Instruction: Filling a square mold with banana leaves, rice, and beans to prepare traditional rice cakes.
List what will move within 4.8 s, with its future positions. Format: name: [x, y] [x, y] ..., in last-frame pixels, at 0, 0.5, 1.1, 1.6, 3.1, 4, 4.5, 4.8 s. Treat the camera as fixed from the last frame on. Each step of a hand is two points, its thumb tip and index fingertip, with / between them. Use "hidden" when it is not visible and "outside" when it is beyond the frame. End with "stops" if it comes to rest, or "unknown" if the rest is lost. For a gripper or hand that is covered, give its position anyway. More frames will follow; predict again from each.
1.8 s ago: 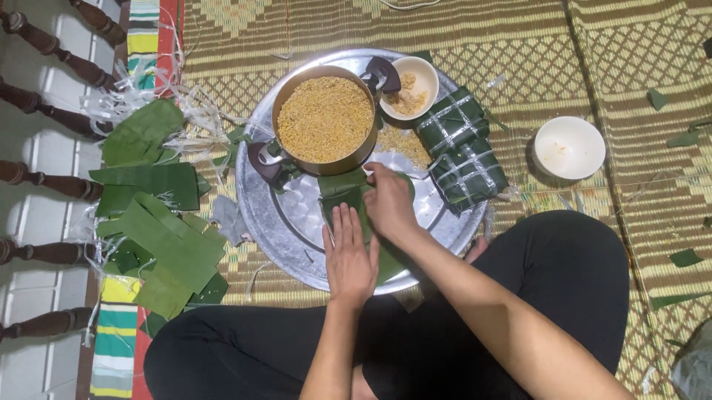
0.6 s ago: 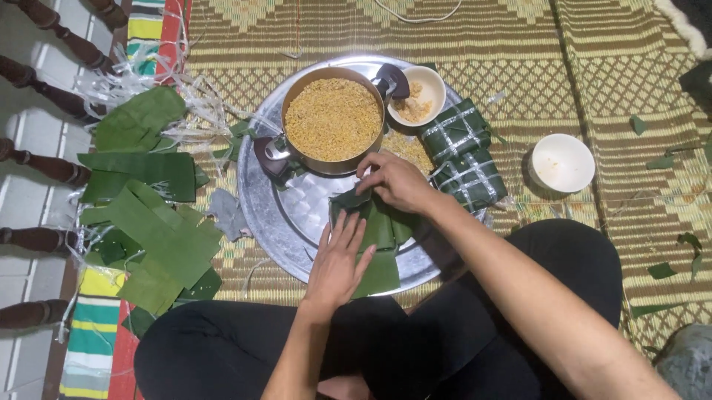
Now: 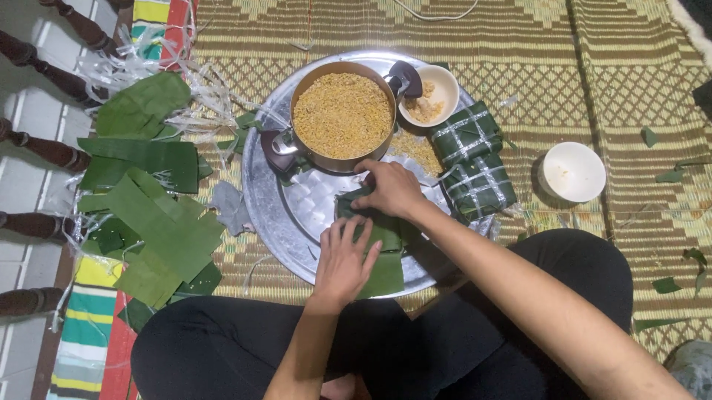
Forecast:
square mold with banana-leaf-wrapped rice cake: [366, 220] [366, 224] [365, 226] [366, 227] [369, 226] [377, 228] [384, 232] [396, 225]
left hand: [380, 244]/[371, 226] [381, 242]/[371, 223] [379, 242]/[371, 226] [380, 242]/[371, 225] [383, 241]/[374, 226] [387, 250]/[385, 208] [396, 275]/[395, 209] [415, 252]/[384, 203]
right hand: [354, 207]/[357, 177] [364, 185]/[350, 187] [359, 199]/[372, 184] [365, 202]/[361, 184] [378, 195]/[374, 186] [394, 254]/[383, 233] [409, 283]/[388, 245] [432, 202]/[438, 174]

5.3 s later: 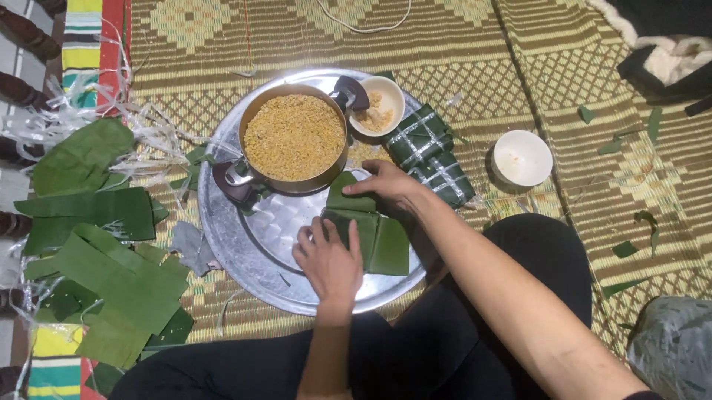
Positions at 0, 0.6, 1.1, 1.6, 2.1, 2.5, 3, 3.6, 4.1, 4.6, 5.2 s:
left hand: [357, 224]/[331, 223] [337, 222]/[328, 201] [335, 223]/[327, 201] [335, 223]/[327, 200] [335, 223]/[328, 204] [340, 223]/[341, 204] [353, 218]/[364, 198] [344, 216]/[328, 217] [358, 225]/[339, 218] [353, 227]/[350, 230] [344, 225]/[321, 216]
right hand: [340, 192]/[362, 167] [362, 195]/[347, 207] [350, 207]/[346, 186] [352, 215]/[345, 192] [351, 221]/[346, 220] [352, 219]/[348, 219] [354, 249]/[349, 237] [365, 215]/[367, 193] [364, 208]/[357, 186] [354, 215]/[362, 217] [362, 212]/[369, 208]

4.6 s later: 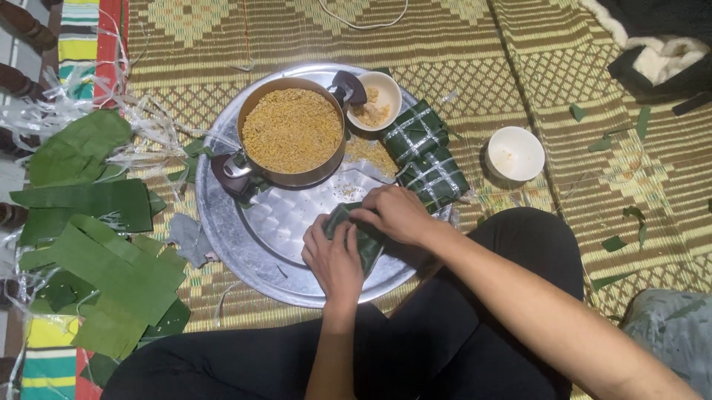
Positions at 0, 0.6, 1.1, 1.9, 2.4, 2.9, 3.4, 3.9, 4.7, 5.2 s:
square mold with banana-leaf-wrapped rice cake: [354, 237] [349, 239] [359, 235] [366, 235] [362, 233] [364, 231] [359, 228] [348, 231] [332, 236] [334, 230]
left hand: [355, 227]/[352, 230] [345, 224]/[323, 216] [351, 223]/[327, 232] [358, 228]/[352, 208] [358, 221]/[327, 223] [359, 220]/[339, 233] [357, 213]/[335, 220] [332, 208]/[327, 216] [314, 214]/[316, 226] [321, 206]/[314, 214]
right hand: [356, 214]/[363, 216] [363, 212]/[370, 208] [360, 204]/[358, 204] [372, 237]/[368, 224] [394, 248]/[394, 242] [372, 230]/[388, 230] [366, 227]/[376, 215] [346, 228]/[352, 222] [329, 229]/[335, 223] [329, 228]/[333, 210]

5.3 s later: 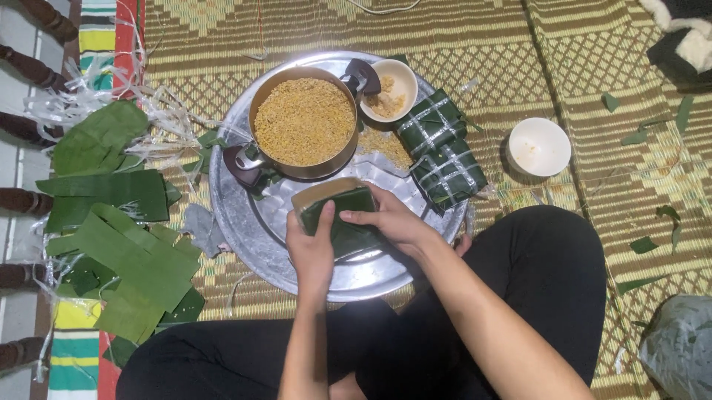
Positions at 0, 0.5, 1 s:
square mold with banana-leaf-wrapped rice cake: [339, 219] [384, 238] [342, 222]
left hand: [332, 201]/[317, 207] [406, 263]/[409, 244] [336, 199]/[323, 202]
right hand: [336, 219]/[340, 194] [435, 175]/[388, 184] [349, 175]/[354, 185]

